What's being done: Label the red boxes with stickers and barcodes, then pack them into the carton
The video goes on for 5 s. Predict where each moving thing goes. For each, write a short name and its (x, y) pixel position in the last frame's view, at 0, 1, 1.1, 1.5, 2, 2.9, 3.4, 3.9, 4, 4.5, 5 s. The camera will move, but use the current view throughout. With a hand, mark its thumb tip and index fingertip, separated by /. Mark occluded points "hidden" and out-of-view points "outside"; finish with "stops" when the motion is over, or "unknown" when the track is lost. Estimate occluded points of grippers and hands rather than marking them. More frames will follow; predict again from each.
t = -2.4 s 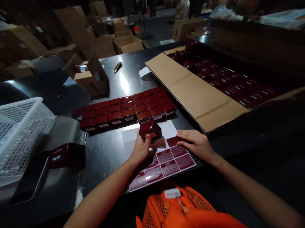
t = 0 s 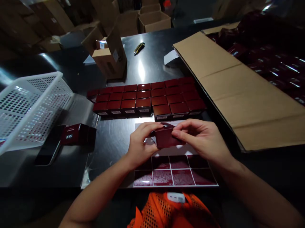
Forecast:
small glossy red box: (164, 136) (161, 133) (155, 127) (151, 120) (127, 116) (129, 106) stops
white sheet of red stickers: (172, 155) (172, 155) (172, 155) (172, 155) (172, 155) (165, 160) (162, 161) (159, 154) (159, 154) (159, 154) (156, 148)
dark red rectangular sticker: (165, 138) (164, 133) (153, 125) hidden hidden hidden hidden hidden hidden hidden hidden
dark red rectangular sticker: (144, 164) (144, 164) (144, 164) (144, 164) (144, 164) (136, 172) (134, 176) (135, 173) (135, 174) (134, 174) (131, 204)
dark red rectangular sticker: (161, 163) (161, 163) (161, 163) (161, 163) (161, 163) (152, 171) (151, 172) hidden hidden hidden (148, 161)
dark red rectangular sticker: (179, 162) (179, 162) (179, 162) (179, 162) hidden hidden (171, 170) hidden hidden hidden (164, 158)
dark red rectangular sticker: (197, 161) (197, 161) (197, 161) (197, 161) hidden hidden (190, 169) (188, 158) (188, 159) (189, 160) (182, 155)
left hand: (166, 143)/(163, 127) (168, 144)/(161, 126) (156, 133)/(158, 120) (162, 138)/(154, 110) (133, 125)/(131, 114) (139, 126)/(130, 115) (137, 184)/(137, 156) (137, 191)/(134, 159) (137, 191)/(134, 161) (138, 191)/(134, 162) (134, 187)/(133, 154)
right hand: (171, 133)/(173, 132) (180, 121)/(197, 101) (186, 115)/(200, 100) (171, 139)/(172, 122) (171, 169)/(161, 153) (162, 175)/(158, 156) (160, 157)/(153, 144) (142, 174)/(138, 163) (142, 175)/(138, 163) (141, 175)/(139, 167) (149, 193)/(146, 195)

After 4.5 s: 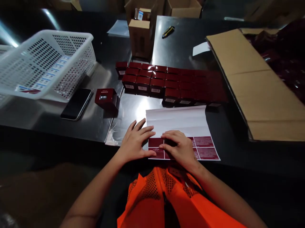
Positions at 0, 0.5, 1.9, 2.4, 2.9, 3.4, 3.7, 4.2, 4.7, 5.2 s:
small glossy red box: (106, 98) (106, 98) (183, 108) (180, 113) (186, 113) (182, 116) (183, 118) (184, 120) (184, 120) (182, 115)
dark red rectangular sticker: (156, 142) (167, 155) (255, 73) (269, 60) (248, 75) (215, 109) (197, 114) (195, 115) (195, 115) (189, 114)
left hand: (157, 155)/(154, 134) (155, 151)/(155, 127) (198, 121)/(193, 95) (183, 116)/(194, 98) (193, 118)/(194, 97) (189, 116)/(193, 105) (190, 116)/(193, 106) (190, 116)/(193, 108) (191, 116)/(192, 108) (189, 117)/(188, 107)
right hand: (160, 145)/(161, 137) (180, 151)/(177, 152) (202, 112)/(241, 81) (197, 121)/(252, 80) (206, 116)/(237, 81) (221, 104)/(222, 103) (207, 108)/(206, 109) (204, 108)/(203, 109) (205, 108)/(203, 109) (211, 104)/(233, 85)

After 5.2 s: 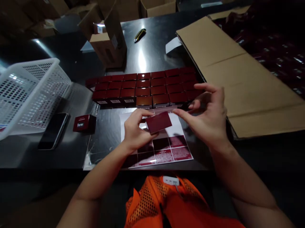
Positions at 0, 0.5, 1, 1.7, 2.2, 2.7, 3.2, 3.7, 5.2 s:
small glossy red box: (159, 122) (158, 120) (162, 119) (163, 119) (163, 116) (163, 123) (163, 122) (166, 125) (167, 125)
dark red rectangular sticker: (159, 122) (153, 115) (155, 114) (158, 116) hidden hidden hidden hidden hidden
dark red rectangular sticker: (145, 146) (145, 146) (145, 146) (144, 148) (202, 90) (174, 95) (179, 116) (166, 124) (166, 124)
left hand: (158, 127)/(153, 116) (158, 128)/(154, 115) (161, 126)/(156, 114) (163, 128)/(157, 116) (159, 131)/(152, 109) (164, 131)/(162, 111) (162, 126)/(159, 112) (161, 127)/(164, 116) (164, 130)/(165, 118)
right hand: (175, 109)/(192, 85) (150, 147)/(149, 139) (149, 145)/(149, 141) (149, 145)/(147, 147) (166, 135)/(196, 84) (167, 128)/(182, 105) (188, 114)/(192, 111) (171, 119)/(172, 118) (172, 119)/(183, 95)

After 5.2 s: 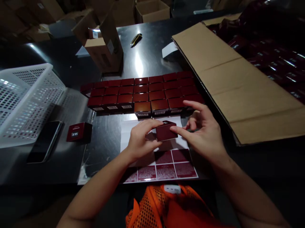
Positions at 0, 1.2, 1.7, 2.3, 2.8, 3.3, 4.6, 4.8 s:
small glossy red box: (166, 130) (169, 126) (129, 116) (128, 111) (125, 110) stops
small glossy red box: (79, 132) (79, 132) (79, 132) (79, 132) (79, 132) (79, 132) (92, 116) (142, 110)
dark red rectangular sticker: (163, 157) (163, 157) (163, 157) (163, 157) (163, 157) (163, 157) hidden (146, 66)
left hand: (164, 138)/(165, 125) (166, 146)/(159, 118) unknown
right hand: (172, 126)/(183, 101) (175, 132)/(171, 117) (130, 123)/(120, 112) (111, 115)/(105, 102) (173, 169)/(170, 151) (172, 162)/(168, 152) (81, 130)/(88, 76) (139, 119)/(153, 72)

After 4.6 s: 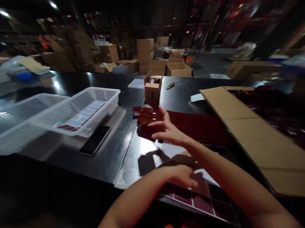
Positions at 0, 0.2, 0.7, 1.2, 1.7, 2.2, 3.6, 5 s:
small glossy red box: (148, 131) (185, 137) (196, 153) (195, 157) (193, 155) (192, 154) (194, 158) (204, 168)
dark red rectangular sticker: hidden (197, 111) (213, 126) (256, 123) (230, 130) (222, 149) (199, 157) hidden
right hand: (150, 138)/(157, 107) (195, 141)/(197, 115) (220, 162)/(213, 128) (225, 173)/(252, 132) (206, 162)/(240, 137) (229, 151)/(233, 147) (206, 154)/(205, 153) (221, 202)/(218, 185)

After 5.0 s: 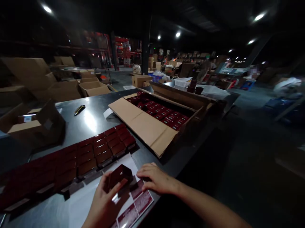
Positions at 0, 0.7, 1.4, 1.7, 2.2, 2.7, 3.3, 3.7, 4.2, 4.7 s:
small glossy red box: (119, 178) (117, 177) (118, 177) (119, 176) (119, 177) (119, 177) (118, 176) (115, 173) (111, 181) (104, 175)
dark red rectangular sticker: (138, 189) (138, 189) (138, 189) (138, 189) (138, 189) (138, 189) (133, 187) (143, 154) (119, 141) (108, 163)
left hand: (126, 185)/(119, 175) (119, 180)/(111, 173) (121, 181)/(111, 172) (121, 181)/(112, 173) (121, 181)/(112, 173) (121, 181)/(112, 173) (120, 181)/(111, 172) (117, 182)/(105, 171) (118, 194)/(108, 169) (110, 180)/(102, 167)
right hand: (139, 194)/(136, 180) (140, 186)/(136, 181) (138, 181)/(135, 177) (139, 182)/(135, 178) (139, 183)/(138, 182) (139, 182)/(135, 179) (139, 182)/(139, 185) (147, 171)/(150, 156) (120, 180)/(125, 149) (112, 156)/(114, 152)

